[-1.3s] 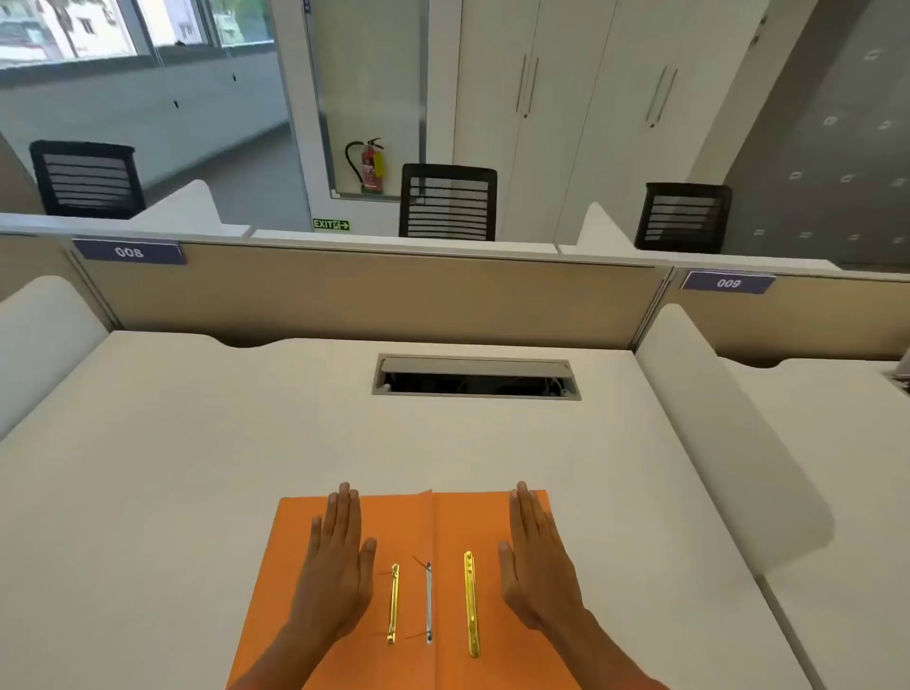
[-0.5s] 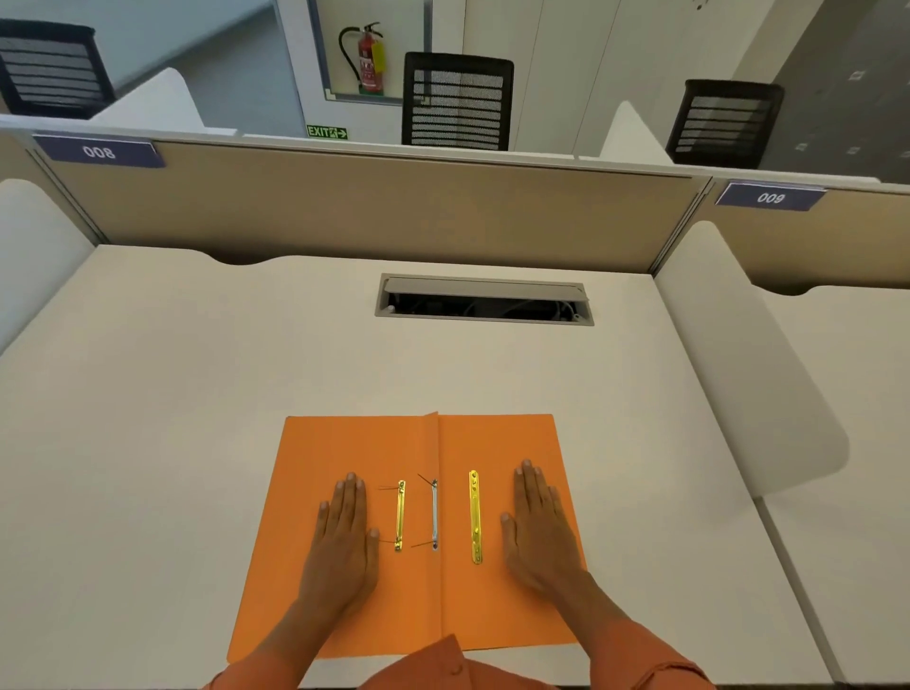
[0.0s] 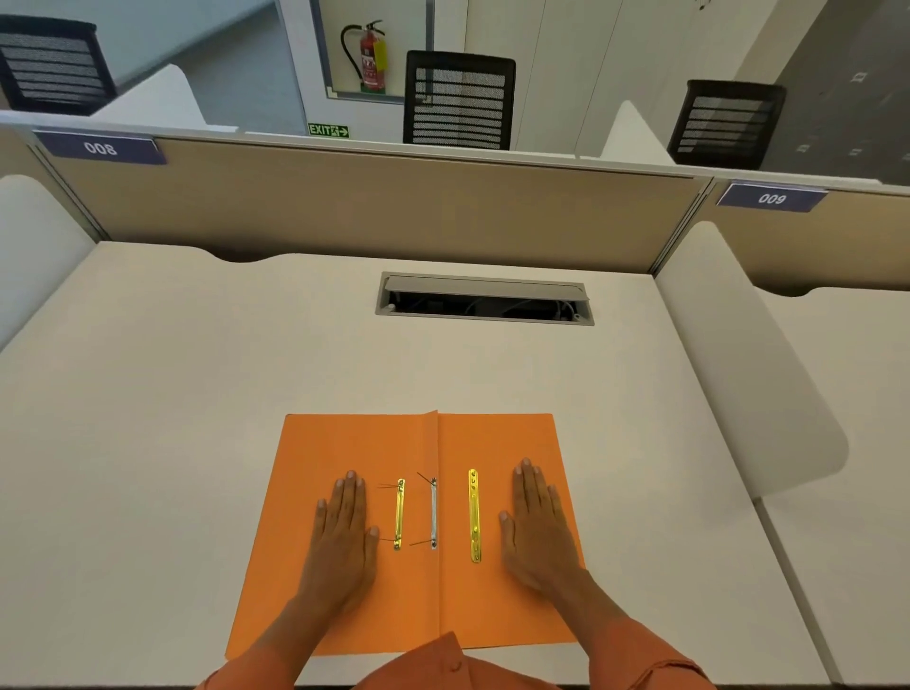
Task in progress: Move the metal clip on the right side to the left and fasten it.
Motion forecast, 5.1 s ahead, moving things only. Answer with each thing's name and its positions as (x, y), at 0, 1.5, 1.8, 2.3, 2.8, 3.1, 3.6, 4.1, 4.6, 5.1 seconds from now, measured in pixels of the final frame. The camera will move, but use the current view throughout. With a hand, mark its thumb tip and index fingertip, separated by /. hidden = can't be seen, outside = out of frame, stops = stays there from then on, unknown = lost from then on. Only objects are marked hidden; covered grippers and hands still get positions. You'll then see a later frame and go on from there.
gold metal clip bar: (473, 515) (473, 517) (464, 506) (430, 508) (431, 509) (430, 509) (426, 508) (427, 508) (429, 508) (431, 515)
left hand: (376, 523)/(356, 482) (413, 556)/(416, 548) (418, 550)/(425, 544) (424, 545)/(434, 540) (422, 547)/(433, 543) (410, 525)/(416, 516) (415, 483)/(428, 474) (419, 486)/(430, 476) (404, 494)/(419, 484) (409, 541)/(419, 521)
right hand: (503, 510)/(524, 466) (463, 522)/(471, 471) (465, 501)/(467, 459) (429, 497)/(434, 456) (428, 502)/(432, 462) (426, 499)/(435, 461) (426, 498)/(430, 463) (423, 499)/(428, 462) (426, 496)/(432, 466) (428, 505)/(430, 469)

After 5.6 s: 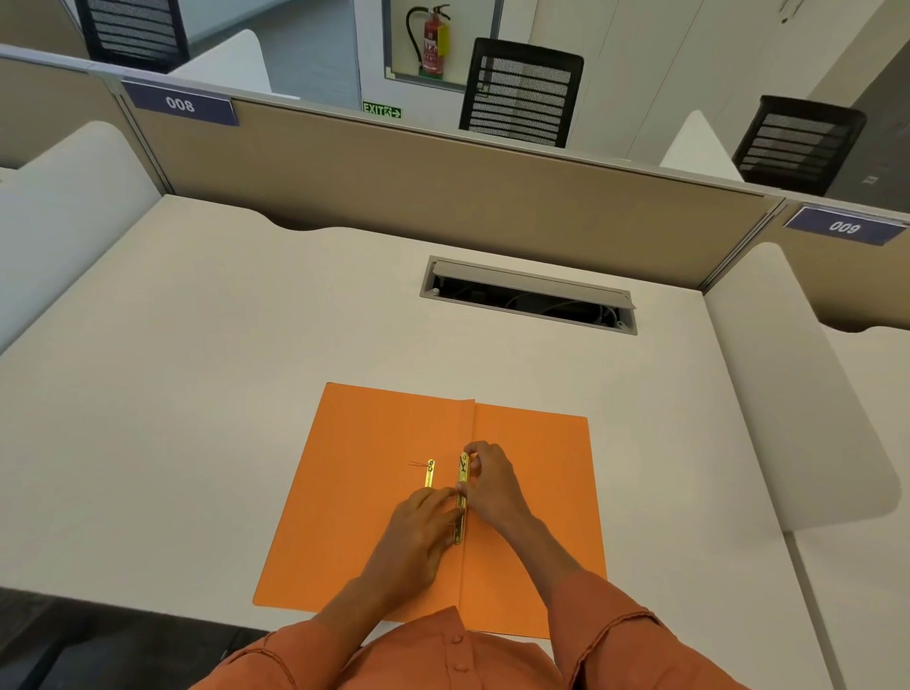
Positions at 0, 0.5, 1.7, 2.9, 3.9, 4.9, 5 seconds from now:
left hand: (452, 538)/(462, 512) (452, 539)/(463, 512) (451, 539)/(463, 518) (446, 539)/(462, 517) (420, 525)/(462, 506) stops
right hand: (456, 488)/(465, 452) (466, 471)/(464, 464) (479, 453)/(469, 454) (474, 479)/(483, 484) (469, 536)/(459, 532) (456, 546)/(450, 559) (457, 548)/(453, 553)

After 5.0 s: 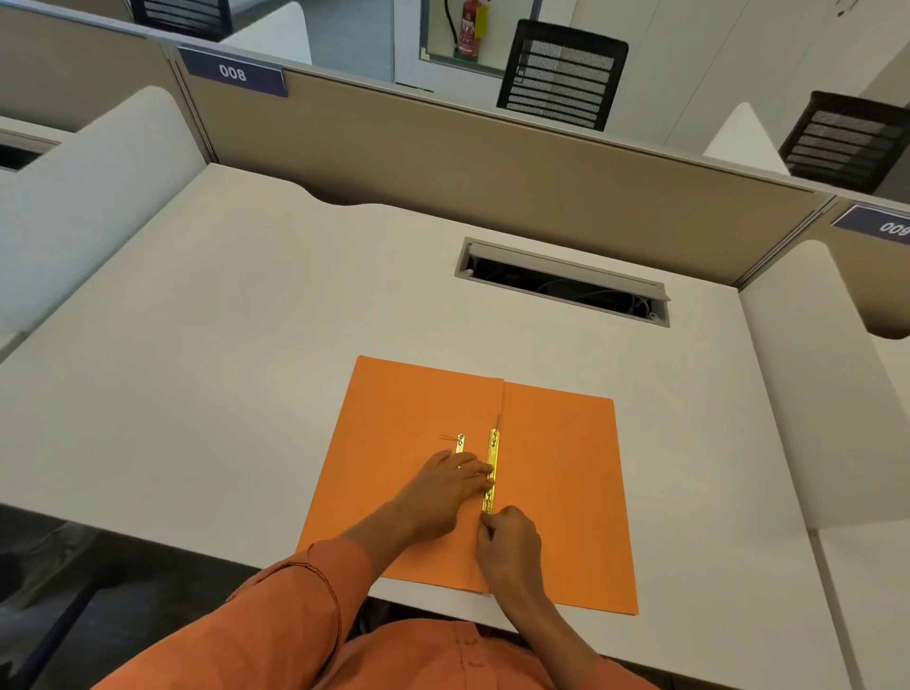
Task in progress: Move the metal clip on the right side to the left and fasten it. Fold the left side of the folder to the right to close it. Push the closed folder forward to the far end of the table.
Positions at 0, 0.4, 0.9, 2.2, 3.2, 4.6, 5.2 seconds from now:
orange folder: (478, 478) (478, 478) (478, 478) (518, 486) (567, 491) (555, 490) (548, 471)
left hand: (453, 494)/(492, 478) (454, 496)/(491, 478) (385, 462)/(380, 435) (459, 405)/(452, 400) (597, 469)/(567, 450) (495, 500)/(490, 472) (479, 477)/(476, 455)
right hand: (487, 517)/(480, 523) (491, 526)/(487, 522) (492, 547)/(492, 540) (577, 509)/(564, 523) (669, 508)/(616, 509) (635, 554)/(641, 536) (647, 532)/(646, 513)

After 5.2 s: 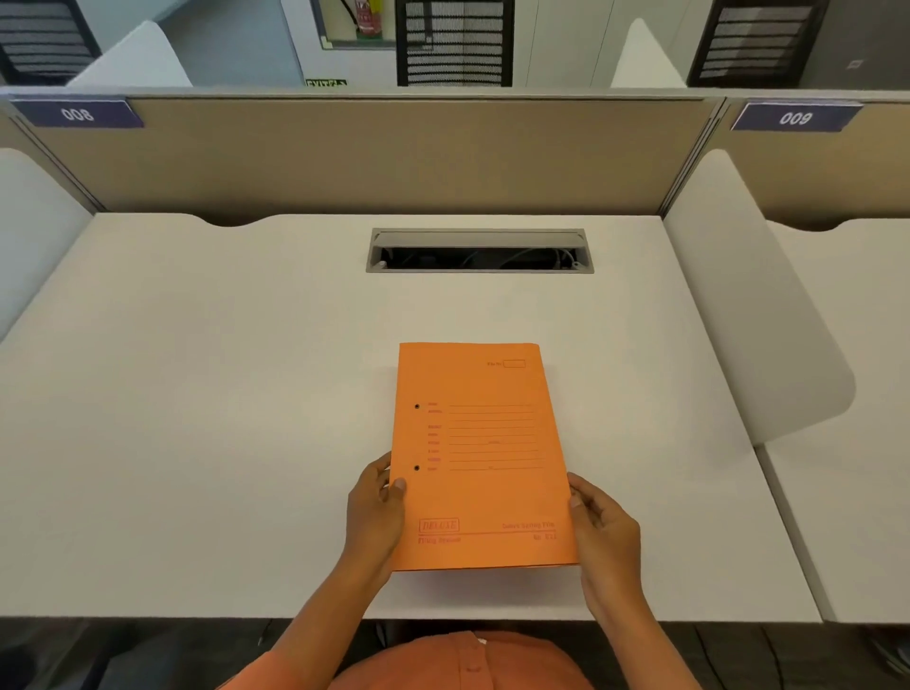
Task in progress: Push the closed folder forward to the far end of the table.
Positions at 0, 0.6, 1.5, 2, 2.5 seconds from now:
orange folder: (476, 451) (341, 335) (263, 283) (281, 268) (283, 267)
left hand: (397, 476)/(395, 454) (245, 354)/(260, 335) (194, 297)/(199, 288) (217, 280)/(222, 271) (221, 275)/(232, 271)
right hand: (574, 491)/(571, 472) (454, 376)/(442, 356) (335, 323)/(302, 306) (342, 304)/(322, 302) (331, 292)/(335, 290)

